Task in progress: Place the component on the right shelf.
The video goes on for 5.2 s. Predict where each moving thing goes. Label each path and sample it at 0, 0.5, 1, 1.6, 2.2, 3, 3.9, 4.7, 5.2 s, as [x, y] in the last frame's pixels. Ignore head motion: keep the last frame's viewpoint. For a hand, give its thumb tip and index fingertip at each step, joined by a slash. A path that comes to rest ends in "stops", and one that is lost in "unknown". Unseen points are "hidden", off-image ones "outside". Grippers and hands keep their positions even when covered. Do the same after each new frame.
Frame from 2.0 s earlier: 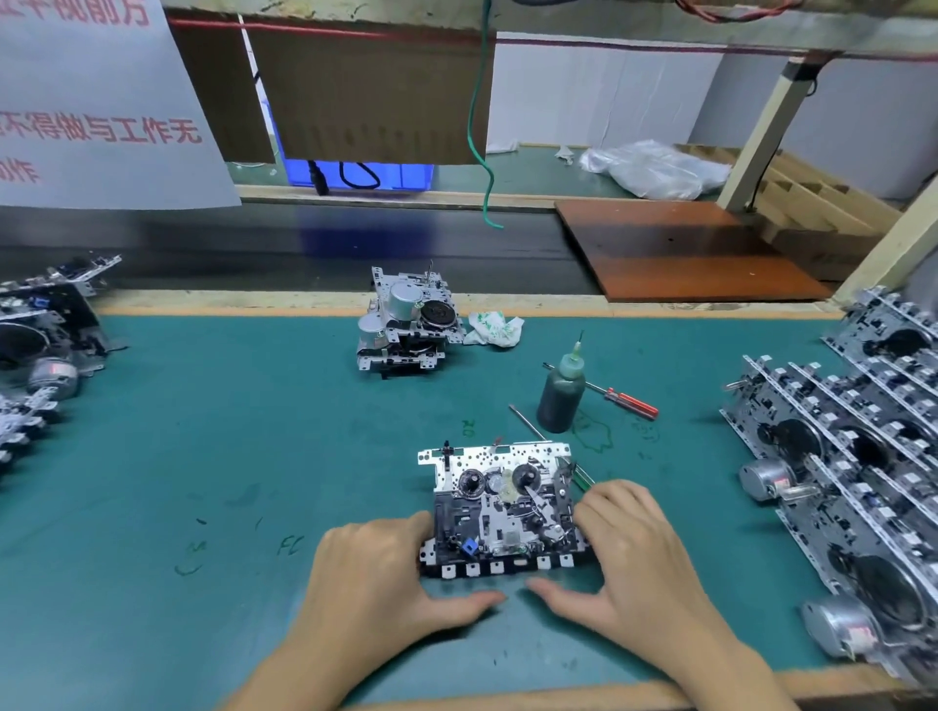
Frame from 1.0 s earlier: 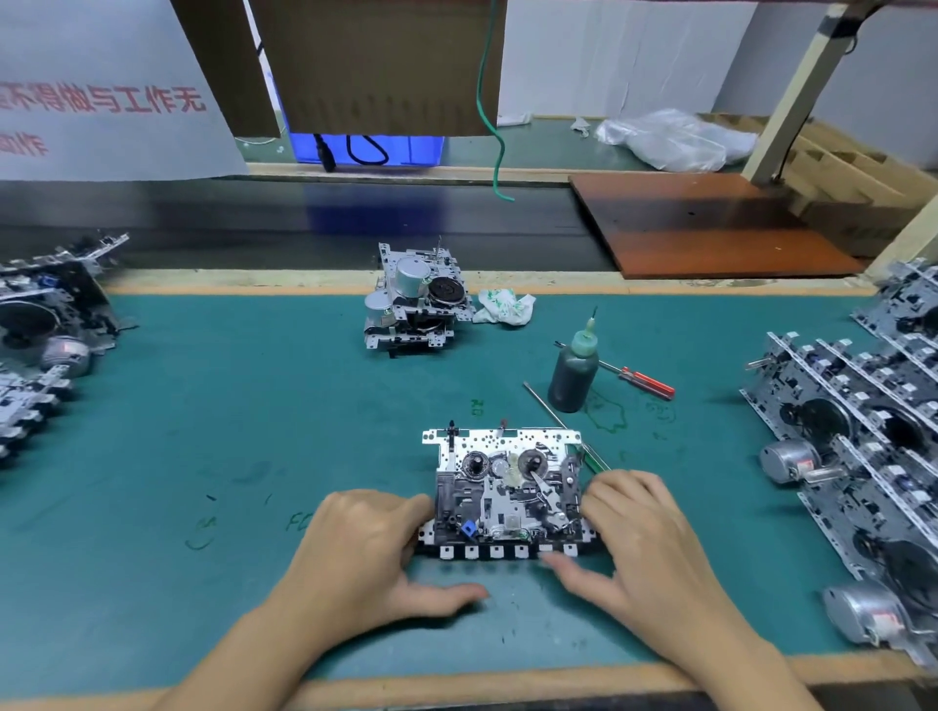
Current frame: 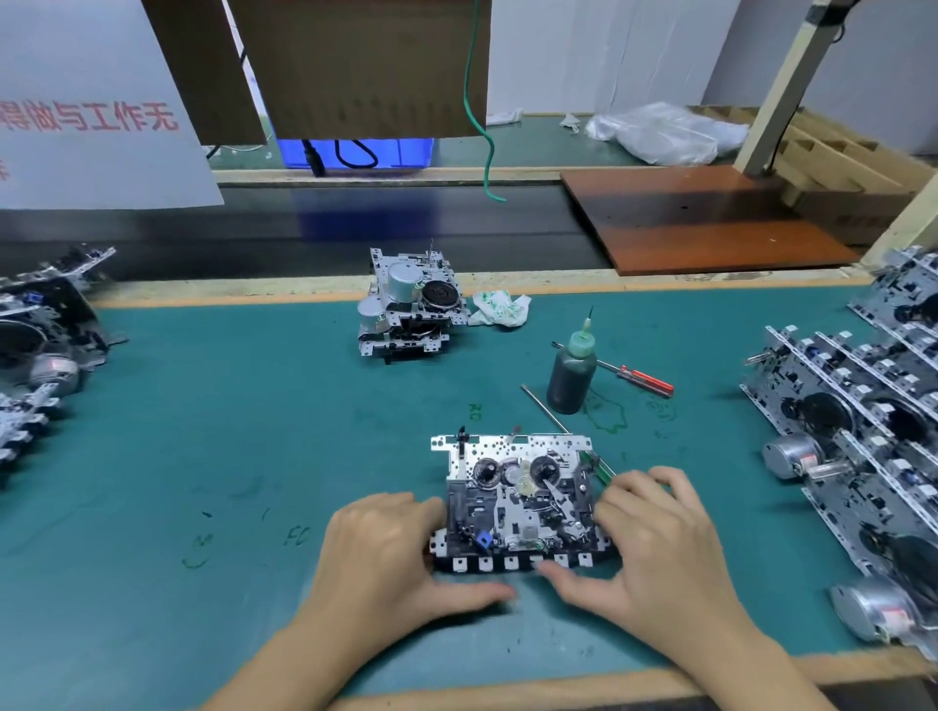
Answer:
metal cassette mechanism: [519, 503] [512, 498] [479, 483] [492, 482] [494, 478] [506, 484] [524, 464] [923, 263] [923, 270]
left hand: [516, 596]/[419, 563] [505, 584]/[408, 562] [414, 419]/[369, 517] [503, 457]/[529, 414] [509, 456]/[535, 431] [510, 449]/[540, 426] [502, 436]/[492, 438] [871, 241]/[911, 204] [855, 290]/[874, 238]
right hand: [540, 549]/[612, 549] [543, 549]/[607, 552] [533, 433]/[575, 531] [494, 504]/[506, 458] [506, 500]/[517, 431] [558, 497]/[567, 487] [512, 445]/[574, 450] [910, 228]/outside [880, 232]/[910, 237]

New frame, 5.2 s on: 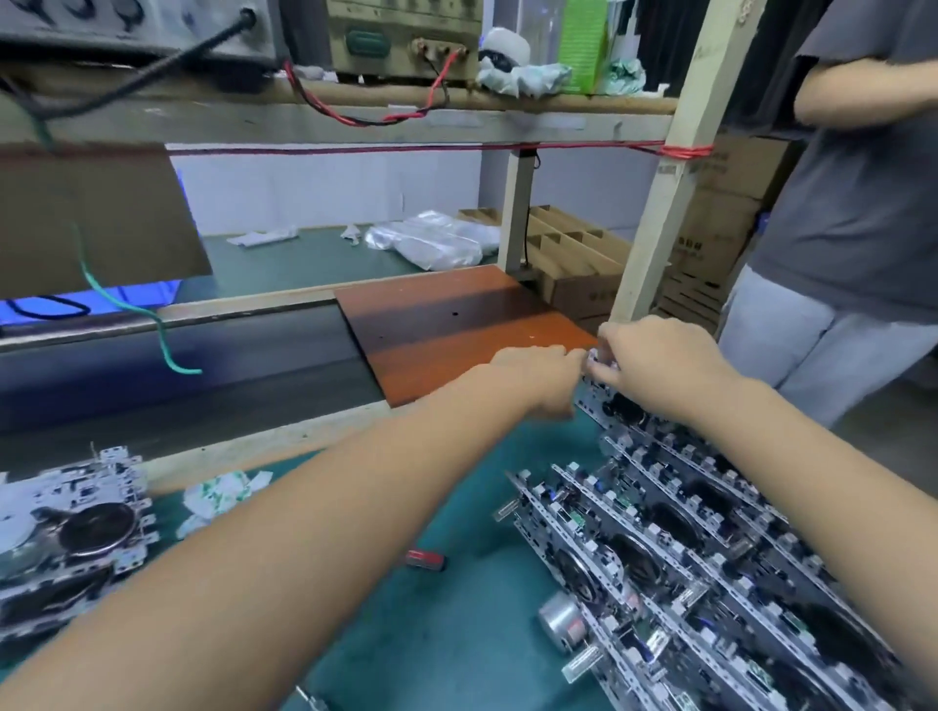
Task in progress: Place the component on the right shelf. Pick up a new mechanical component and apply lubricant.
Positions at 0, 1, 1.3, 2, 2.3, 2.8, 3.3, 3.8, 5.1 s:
metal cassette mechanism: [608, 396] hidden hidden [549, 448] stops

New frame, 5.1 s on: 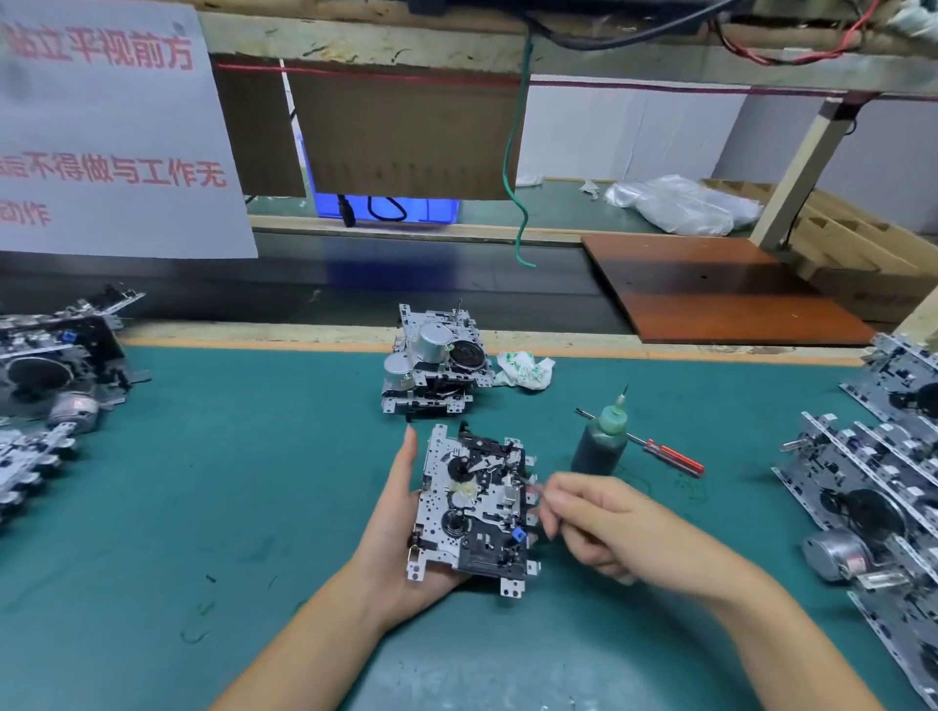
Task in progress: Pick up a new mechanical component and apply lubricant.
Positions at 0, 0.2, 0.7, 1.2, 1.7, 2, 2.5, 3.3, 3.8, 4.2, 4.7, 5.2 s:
metal cassette mechanism: [475, 506] [477, 508] [480, 509] [486, 511] [489, 514] [488, 492] [485, 491] [539, 560] [524, 552] [526, 554] [528, 553] [534, 555]
green-handled screwdriver: [586, 525] [602, 568] [608, 572] [614, 576] [619, 574] [639, 564] [641, 558] [607, 518] stops
left hand: [423, 427]/[514, 471] [430, 442]/[522, 482] [441, 440]/[527, 483] [446, 438]/[523, 482] [451, 438]/[527, 487] [419, 419]/[525, 478] [407, 413]/[525, 467] [470, 474]/[449, 526] [525, 633]/[443, 631] [529, 655]/[430, 623] [516, 659]/[429, 612] [508, 662]/[426, 619]
right hand: [539, 491]/[554, 527] [517, 517]/[546, 571] [526, 520]/[561, 574] [520, 513]/[585, 585] [520, 514]/[598, 579] [571, 483]/[584, 554] [579, 492]/[576, 531] [572, 626]/[628, 596] [563, 609]/[617, 596] [561, 610]/[617, 604] [557, 607]/[617, 608] [571, 611]/[628, 602]

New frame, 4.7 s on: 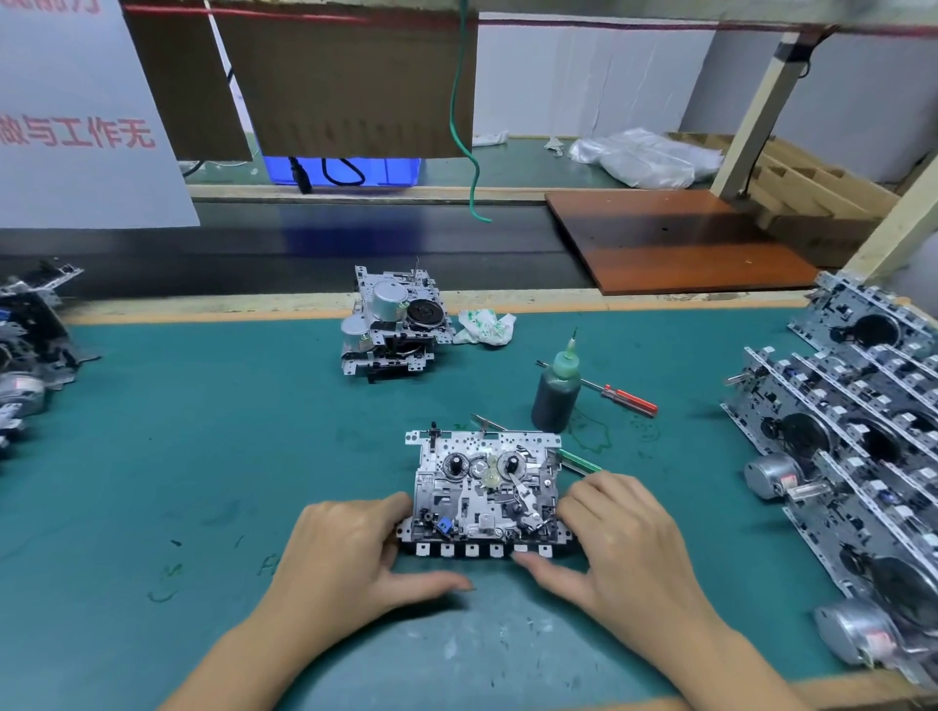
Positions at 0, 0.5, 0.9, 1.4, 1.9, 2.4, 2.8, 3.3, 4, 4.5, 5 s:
metal cassette mechanism: [485, 493] [493, 495] [497, 502] [495, 508] [488, 506] [492, 507] [478, 473] [479, 428] stops
dark lubricant bottle with green nozzle: [557, 394] [557, 394] [557, 394] [557, 394] [557, 394] [557, 394] [557, 394] [581, 375] [610, 406] [602, 410] [603, 412]
left hand: [473, 586]/[389, 552] [468, 591]/[389, 560] [459, 567]/[386, 567] [493, 591]/[391, 574] [487, 563]/[387, 570] [485, 584]/[397, 579] [480, 532]/[408, 544] [487, 480]/[444, 468] [482, 473]/[434, 480] stops
right hand: [515, 540]/[572, 537] [528, 543]/[582, 532] [528, 563]/[582, 543] [521, 556]/[587, 552] [515, 583]/[578, 557] [521, 559]/[581, 547] [568, 444]/[575, 433] [577, 372]/[574, 359] [607, 382]/[600, 397] [596, 387]/[594, 403] [594, 391]/[595, 405]

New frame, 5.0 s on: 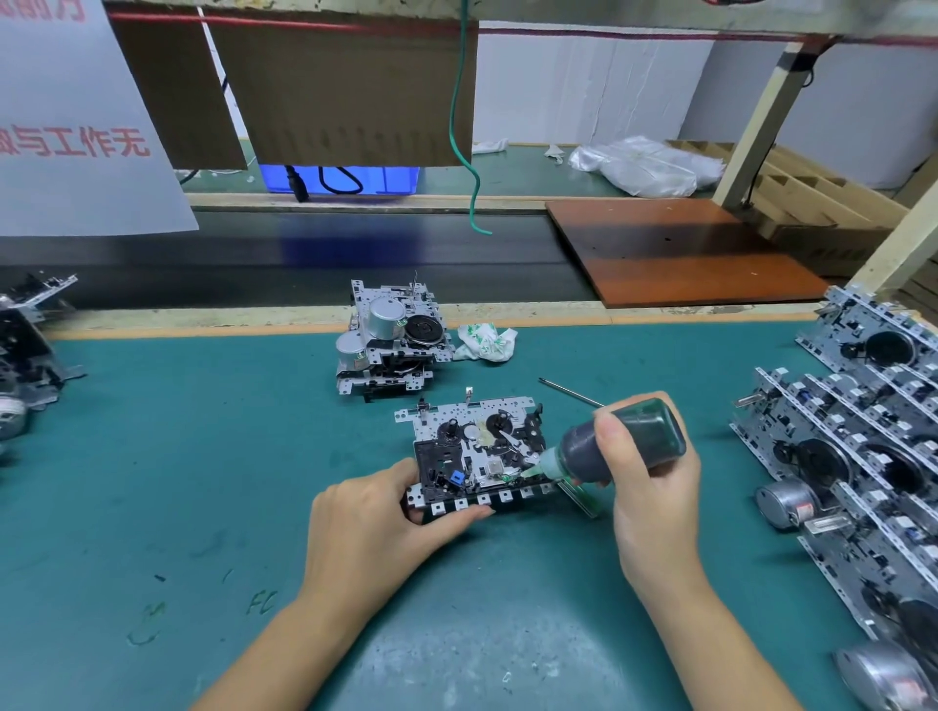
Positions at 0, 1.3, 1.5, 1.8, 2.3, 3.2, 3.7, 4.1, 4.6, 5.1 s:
metal cassette mechanism: [476, 456] [551, 521] [544, 514] [537, 515] [537, 519] [607, 565] outside [829, 284] [843, 336] [834, 348]
dark lubricant bottle with green nozzle: [613, 444] [593, 427] stops
left hand: [485, 510]/[434, 507] [565, 590]/[556, 507] [581, 605]/[583, 517] [514, 613]/[516, 437] [516, 597]/[513, 443] [596, 632]/[560, 534] [913, 255]/[857, 260] [809, 327]/[762, 326] [836, 387]/[784, 365] [561, 353]/[550, 359]
right hand: [603, 421]/[603, 433] [601, 406]/[623, 394] [605, 405]/[617, 400] [607, 405]/[611, 400] [613, 402]/[619, 401] [669, 521]/[651, 574] outside [850, 225]/[868, 235] [811, 288]/[837, 283] [567, 353]/[611, 344]

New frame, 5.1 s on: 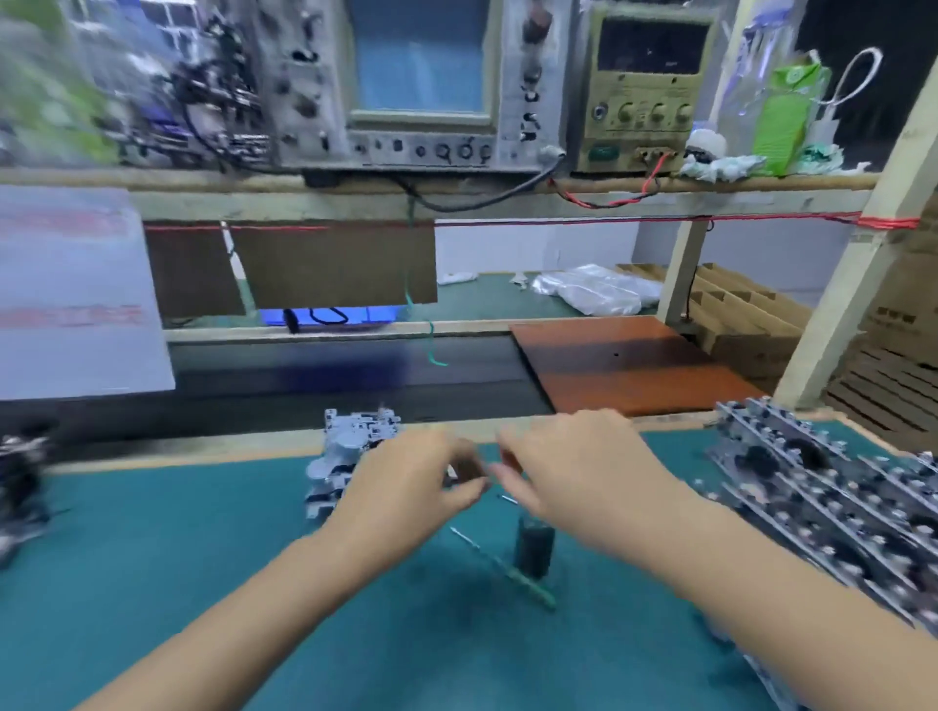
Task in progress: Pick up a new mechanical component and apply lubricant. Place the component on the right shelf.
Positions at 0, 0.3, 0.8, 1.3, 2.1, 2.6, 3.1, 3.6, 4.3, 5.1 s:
metal cassette mechanism: outside outside outside [123, 607] [471, 628] [464, 634] [462, 641] [450, 636] [351, 544] [432, 629]
green-handled screwdriver: [510, 573] [510, 573] [510, 573] [510, 573] [510, 573] [510, 573] [510, 573] [510, 573] [453, 537] [521, 660]
left hand: [490, 477]/[482, 482] [216, 670]/[224, 667] outside outside outside/[407, 550] outside/[414, 543] outside/[420, 553] outside/[389, 535] [299, 513]/[373, 489] [366, 547]/[433, 596]
right hand: [491, 478]/[525, 470] [188, 656]/[206, 619] outside [133, 598]/[144, 577] [522, 637]/[512, 668] [516, 640]/[522, 682] [501, 638]/[508, 605] outside/[439, 572] [433, 579]/[462, 563] [450, 617]/[474, 656]

